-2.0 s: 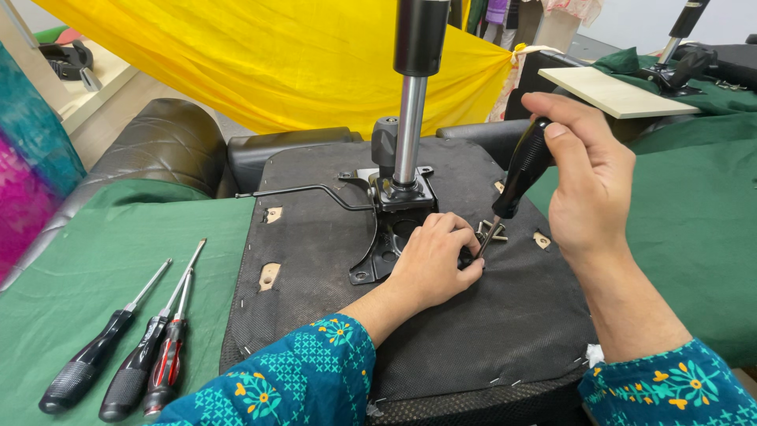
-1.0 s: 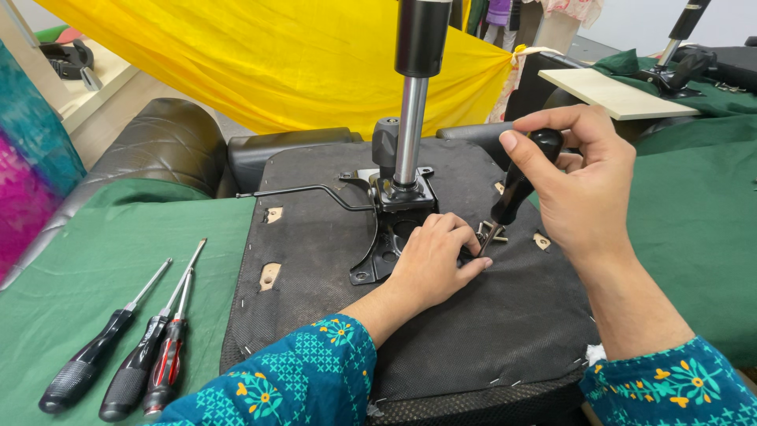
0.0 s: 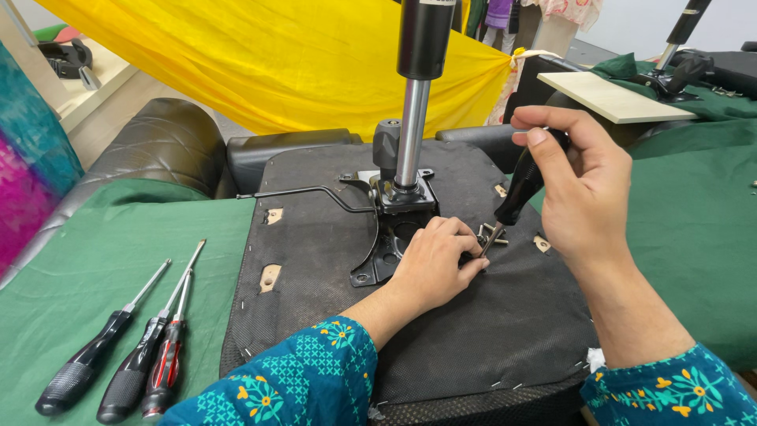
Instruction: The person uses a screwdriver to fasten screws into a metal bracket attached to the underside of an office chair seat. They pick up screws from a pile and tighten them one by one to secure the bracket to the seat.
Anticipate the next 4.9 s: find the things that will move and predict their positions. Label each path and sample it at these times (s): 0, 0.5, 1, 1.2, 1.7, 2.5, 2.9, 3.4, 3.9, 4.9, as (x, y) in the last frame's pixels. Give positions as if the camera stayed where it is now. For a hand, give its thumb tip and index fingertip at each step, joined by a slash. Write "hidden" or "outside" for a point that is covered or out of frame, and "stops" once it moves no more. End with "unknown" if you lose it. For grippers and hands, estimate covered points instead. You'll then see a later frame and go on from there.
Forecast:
black-handled screwdriver: (519, 191) (511, 184) (511, 185) (517, 189) (523, 192) (517, 186) (525, 195) (525, 187) (577, 192) (522, 212)
left hand: (485, 264)/(475, 259) (488, 260)/(477, 255) (489, 258)/(479, 251) (488, 259)/(479, 253) (493, 281)/(469, 248) (500, 290)/(468, 246) (489, 277)/(469, 252) (481, 268)/(470, 244) (488, 258)/(482, 223) (448, 257)/(448, 246)
right hand: (534, 132)/(524, 116) (540, 135)/(528, 107) (535, 132)/(529, 112) (523, 134)/(532, 117) (525, 139)/(534, 123) (551, 127)/(527, 110) (521, 137)/(527, 125) (523, 162)/(544, 107) (603, 184)/(602, 179) (535, 229)/(542, 209)

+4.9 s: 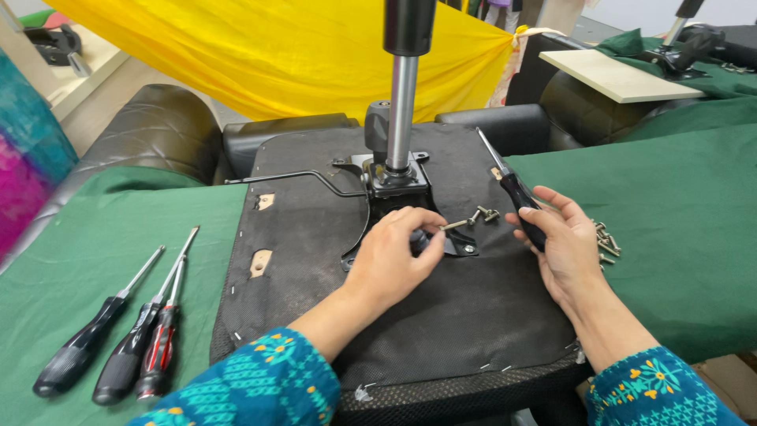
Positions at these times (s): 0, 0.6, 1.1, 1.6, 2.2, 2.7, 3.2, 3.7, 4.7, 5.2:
black-handled screwdriver: (515, 192) (396, 219) (383, 233) (398, 199) (388, 178) (374, 178) (346, 165) (339, 169) (343, 167) (347, 163)
silver screw: (455, 224) (347, 254) stops
left hand: (438, 239)/(438, 227) (344, 259)/(350, 243) (345, 266)/(353, 254) (349, 263)/(344, 246) (352, 263)/(350, 250) (349, 263)/(356, 250) (353, 264)/(356, 252) (352, 262)/(353, 245) (354, 264)/(345, 233) (354, 263)/(349, 234)
right hand: (527, 209)/(535, 189) (418, 236)/(418, 224) (402, 250)/(401, 240) (410, 211)/(419, 175) (384, 157)/(401, 113) (376, 126)/(370, 92) (342, 111)/(328, 63) (320, 117)/(312, 68) (341, 105)/(327, 70) (353, 95)/(335, 62)

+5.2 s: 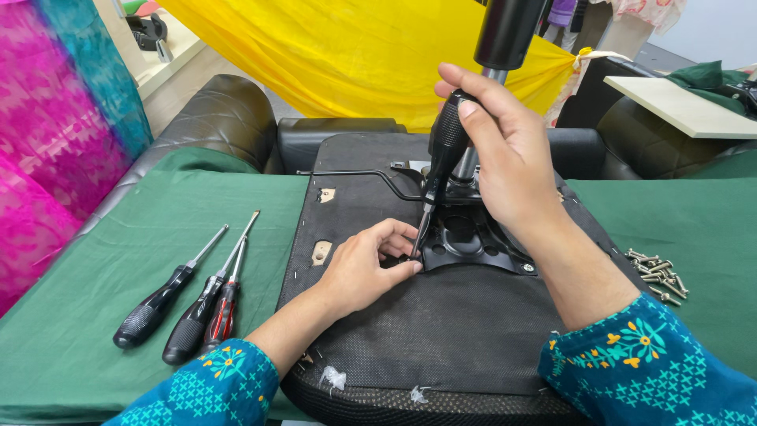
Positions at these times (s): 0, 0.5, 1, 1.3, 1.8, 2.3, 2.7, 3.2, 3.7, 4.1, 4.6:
left hand: (417, 267)/(414, 238) (423, 275)/(401, 258) (418, 271)/(408, 262) (423, 272)/(408, 262) (418, 270)/(406, 263) (422, 272)/(405, 262) (414, 276)/(412, 268) (416, 272)/(407, 264) stops
right hand: (459, 104)/(443, 71) (456, 111)/(436, 77) (461, 116)/(452, 88) (455, 116)/(441, 88) (455, 128)/(443, 96) (461, 119)/(449, 96) (460, 121)/(452, 97) (470, 117)/(450, 94) (479, 121)/(457, 99) (484, 112)/(460, 90) (475, 117)/(455, 94)

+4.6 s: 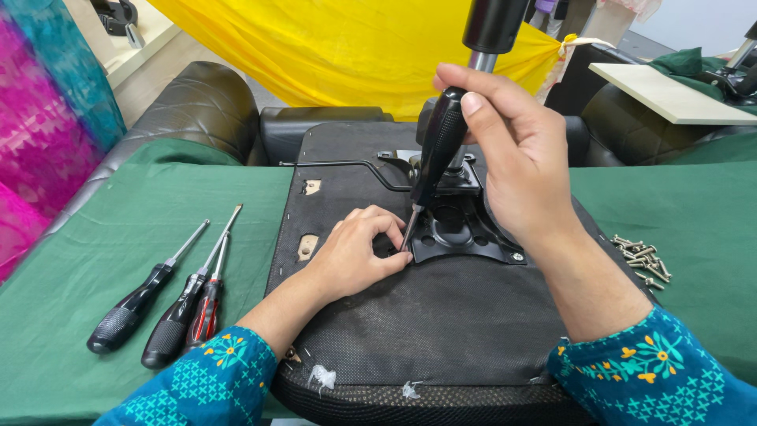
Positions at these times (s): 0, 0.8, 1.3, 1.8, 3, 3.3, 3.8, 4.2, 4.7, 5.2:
right hand: (465, 101)/(443, 76) (461, 107)/(451, 84) (459, 107)/(439, 77) (455, 102)/(436, 74) (440, 115)/(435, 89) (459, 111)/(440, 85) (451, 107)/(432, 81) (463, 104)/(442, 84) (462, 109)/(438, 84) (456, 107)/(437, 85)

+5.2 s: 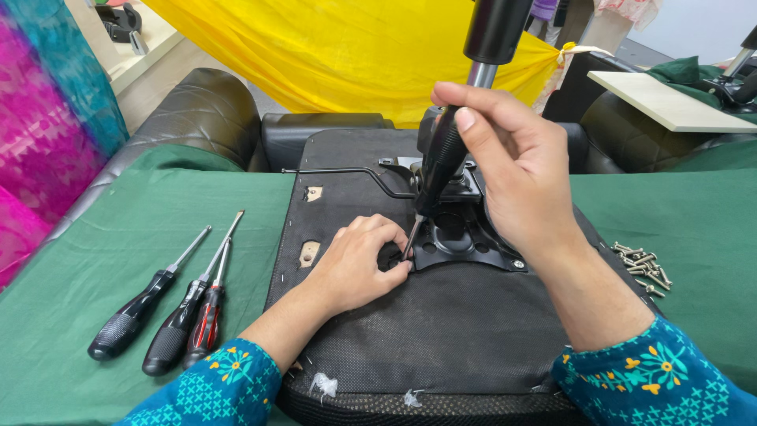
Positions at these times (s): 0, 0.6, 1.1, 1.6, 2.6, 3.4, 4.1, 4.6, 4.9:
right hand: (460, 117)/(441, 96) (451, 123)/(441, 108) (442, 123)/(427, 102) (442, 128)/(435, 105) (440, 129)/(434, 111) (462, 121)/(442, 98) (455, 130)/(444, 108) (453, 130)/(442, 105) (462, 123)/(442, 99)

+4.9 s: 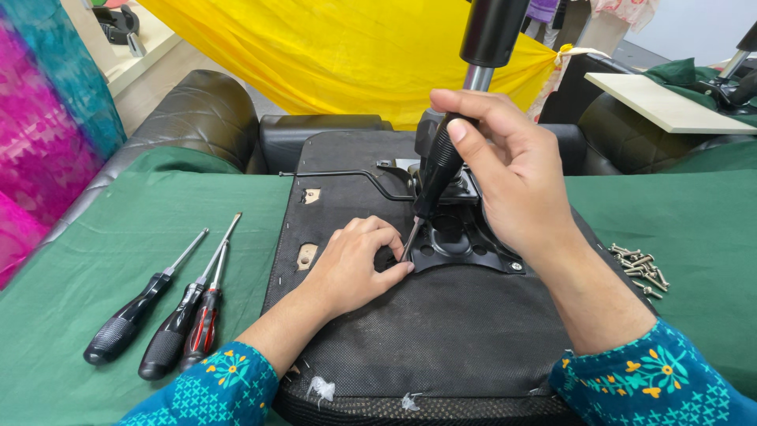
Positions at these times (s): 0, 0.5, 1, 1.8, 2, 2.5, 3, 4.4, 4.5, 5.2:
black-handled screwdriver: (435, 183) (431, 185) (430, 185) (574, 136) (571, 150) (512, 202) (532, 213) stops
left hand: (406, 270)/(393, 261) (406, 272)/(393, 262) (404, 270)/(393, 264) (408, 271)/(394, 264) (407, 270)/(392, 265) (401, 271)/(395, 254) (408, 273)/(388, 252) (403, 275)/(402, 246) (402, 275)/(401, 240) (401, 275)/(402, 231)
right hand: (457, 126)/(437, 102) (445, 133)/(430, 103) (442, 132)/(428, 103) (645, 130)/(635, 138) (620, 158)/(602, 161) (537, 210)/(514, 207) (527, 219)/(513, 206) stops

